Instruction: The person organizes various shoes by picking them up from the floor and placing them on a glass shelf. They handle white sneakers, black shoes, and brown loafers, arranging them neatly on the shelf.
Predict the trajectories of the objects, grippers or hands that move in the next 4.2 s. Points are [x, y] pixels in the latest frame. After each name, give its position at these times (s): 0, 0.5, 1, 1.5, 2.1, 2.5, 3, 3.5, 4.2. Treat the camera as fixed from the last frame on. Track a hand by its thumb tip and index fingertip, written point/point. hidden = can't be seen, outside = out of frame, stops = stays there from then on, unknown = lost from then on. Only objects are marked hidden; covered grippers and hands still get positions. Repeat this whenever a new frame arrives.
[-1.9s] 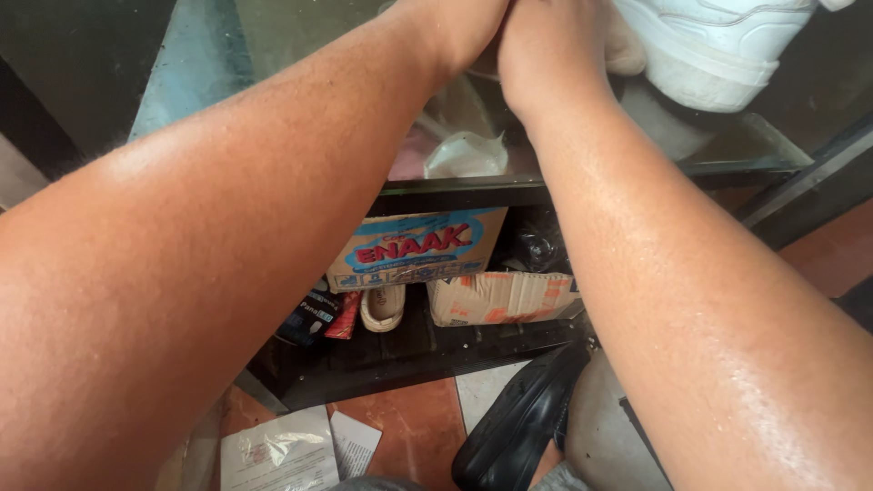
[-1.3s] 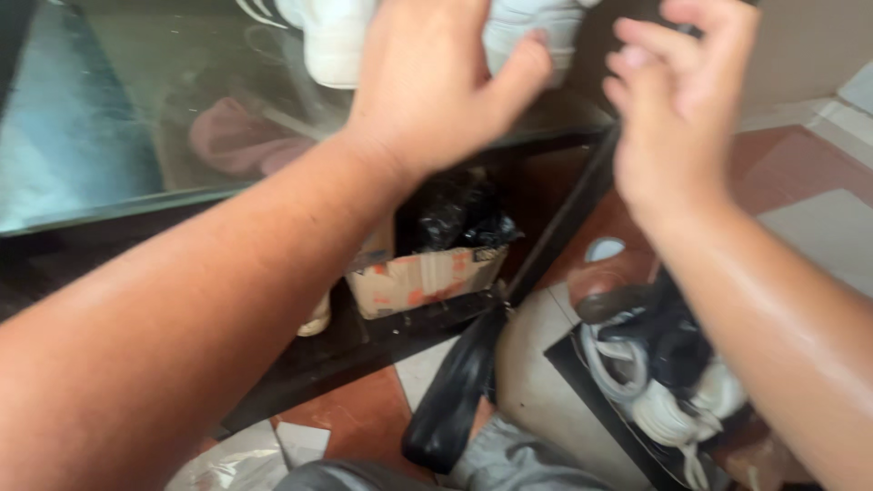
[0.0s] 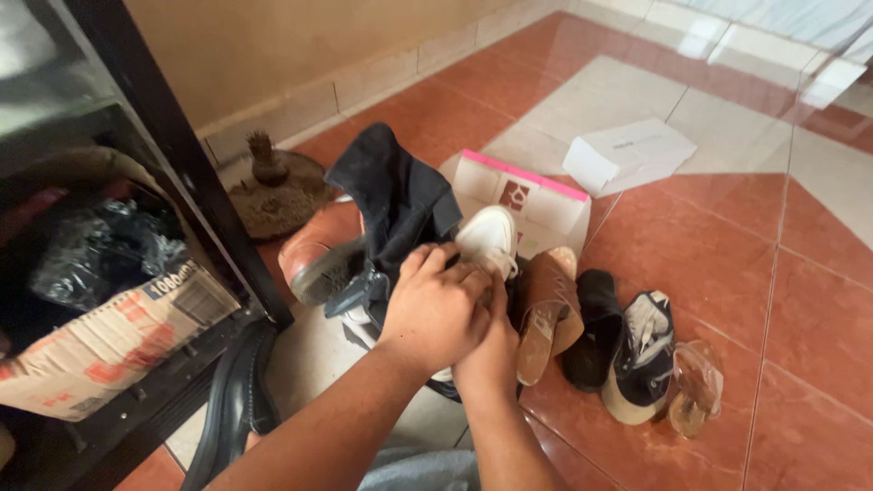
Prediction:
cream chunky sneaker: [487, 245] [580, 308] [651, 264] hidden hidden hidden hidden hidden outside
tall black suede boot: [393, 202] [404, 257] [415, 323] stops
left hand: [482, 300]/[482, 278] [524, 306]/[511, 270] [634, 281]/[593, 198] [844, 228]/[627, 62] unknown
right hand: [456, 304]/[493, 273] [615, 322]/[637, 285] [665, 263]/[671, 228] [806, 292]/[784, 170] [780, 292]/[834, 55] unknown

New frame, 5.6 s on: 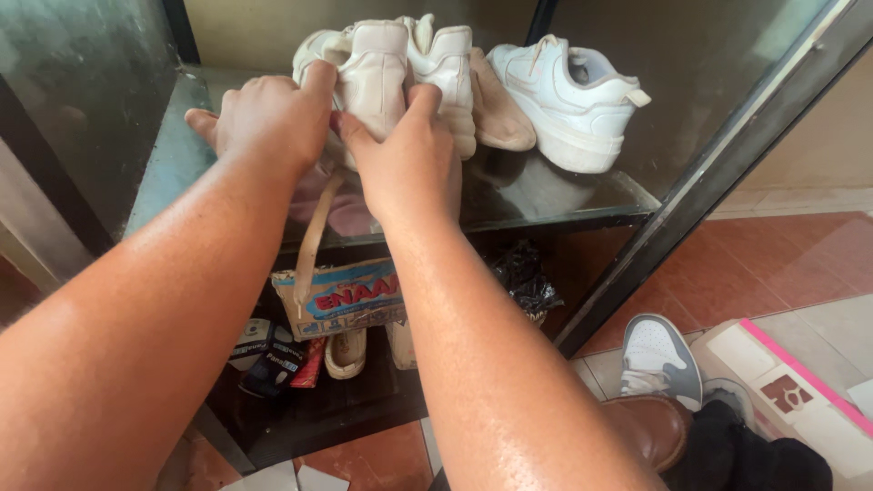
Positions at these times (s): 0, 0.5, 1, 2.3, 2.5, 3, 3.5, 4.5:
black suede boot with folded cuff: hidden hidden hidden outside outside [854, 476] outside outside
left hand: [321, 63]/[298, 94] [395, 104]/[331, 40] [401, 67]/outside [781, 483]/[766, 441] [763, 460]/[756, 439] [850, 444]/[855, 406] outside [857, 413]/[824, 405]
right hand: [341, 113]/[409, 96] [386, 109]/[410, 121] [640, 300]/[666, 278] outside outside [789, 489]/[841, 480] outside outside/[852, 468]

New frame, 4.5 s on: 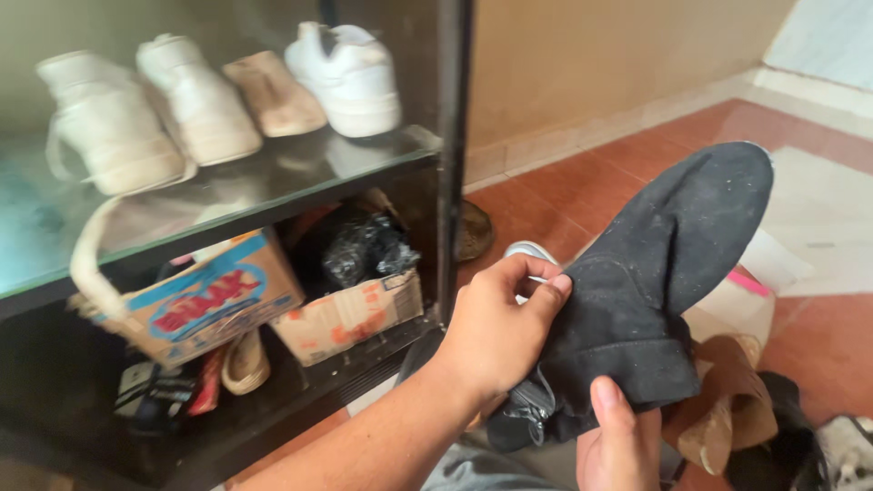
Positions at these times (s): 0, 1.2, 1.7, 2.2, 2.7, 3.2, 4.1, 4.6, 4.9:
black suede boot with folded cuff: [641, 293] outside outside outside outside outside outside hidden hidden
tall black suede boot: [583, 359] [583, 359] [583, 359] [583, 359] [583, 359] [583, 359] [583, 359] [583, 359] [613, 368]
left hand: [559, 284]/[553, 287] outside outside outside outside/[8, 149] [29, 128]/outside [108, 208]/outside [591, 382]/[568, 300] [611, 347]/[609, 309]
right hand: [605, 386]/[621, 332] outside outside outside/[36, 140] [15, 196]/outside [18, 251]/[3, 155] [512, 270]/[511, 241] [653, 412]/[650, 387] [613, 385]/[608, 351]

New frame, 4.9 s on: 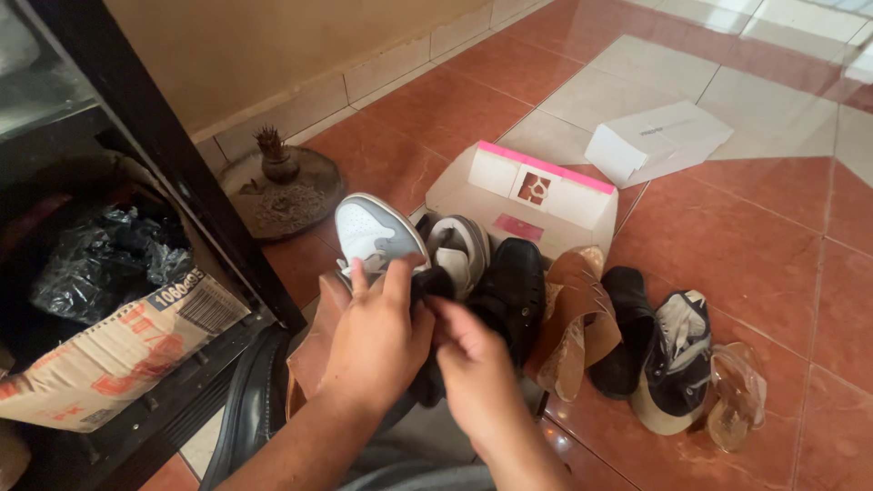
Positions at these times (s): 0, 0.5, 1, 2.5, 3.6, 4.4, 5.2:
tall black suede boot: [430, 327] [522, 245] [578, 246] hidden hidden hidden hidden
left hand: [422, 305]/[415, 260] [536, 148]/[513, 108] [544, 302]/[524, 235] unknown
right hand: [439, 340]/[431, 302] [523, 299]/[544, 272] [559, 303]/[565, 272] unknown

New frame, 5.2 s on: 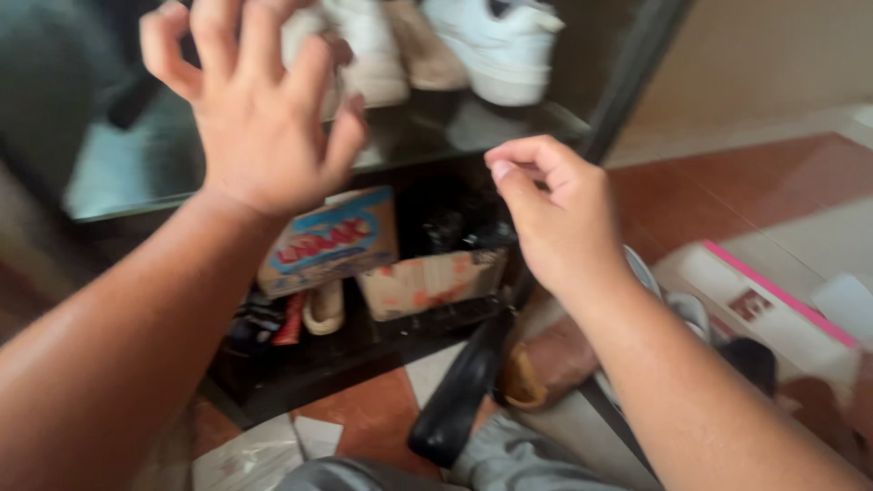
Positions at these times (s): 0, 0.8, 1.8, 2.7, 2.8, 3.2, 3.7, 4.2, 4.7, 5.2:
tan slide sandal: hidden [844, 426] outside outside outside outside outside [844, 349] [820, 334] [815, 338]
black leather slip-on shoe: [747, 366] [747, 366] [747, 366] [729, 432] [736, 421] [769, 373] [823, 295] [850, 312] [858, 298] [833, 251]
left hand: [341, 107]/[329, 66] [828, 375]/[851, 305] outside [703, 408]/[686, 391] [718, 418]/[700, 409] [739, 433]/[732, 416] [773, 311]/[752, 304] [816, 374]/[804, 339] [788, 327]/[764, 285] [763, 322]/[746, 274]
right hand: [496, 161]/[487, 155] [846, 415]/outside outside [858, 382]/[865, 375] [852, 376]/[864, 370] [869, 370]/outside outside [798, 382]/[801, 355] [763, 366]/[776, 332] [771, 386]/[802, 340]

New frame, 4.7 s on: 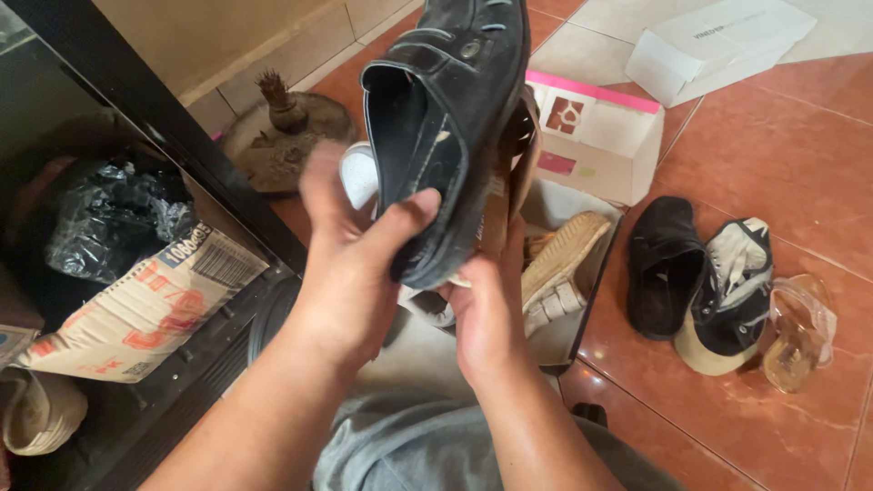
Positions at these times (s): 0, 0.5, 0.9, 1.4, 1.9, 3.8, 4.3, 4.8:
tan slide sandal: [510, 177] [463, 203] hidden outside outside hidden hidden hidden
black leather slip-on shoe: [443, 130] [234, 94] hidden hidden hidden hidden hidden hidden
left hand: [423, 206]/[395, 152] [268, 264]/[257, 175] unknown
right hand: [464, 253]/[483, 193] [430, 304]/[480, 202] outside outside outside [68, 161]/[55, 138] [753, 284]/[783, 243] [813, 404]/[848, 369]

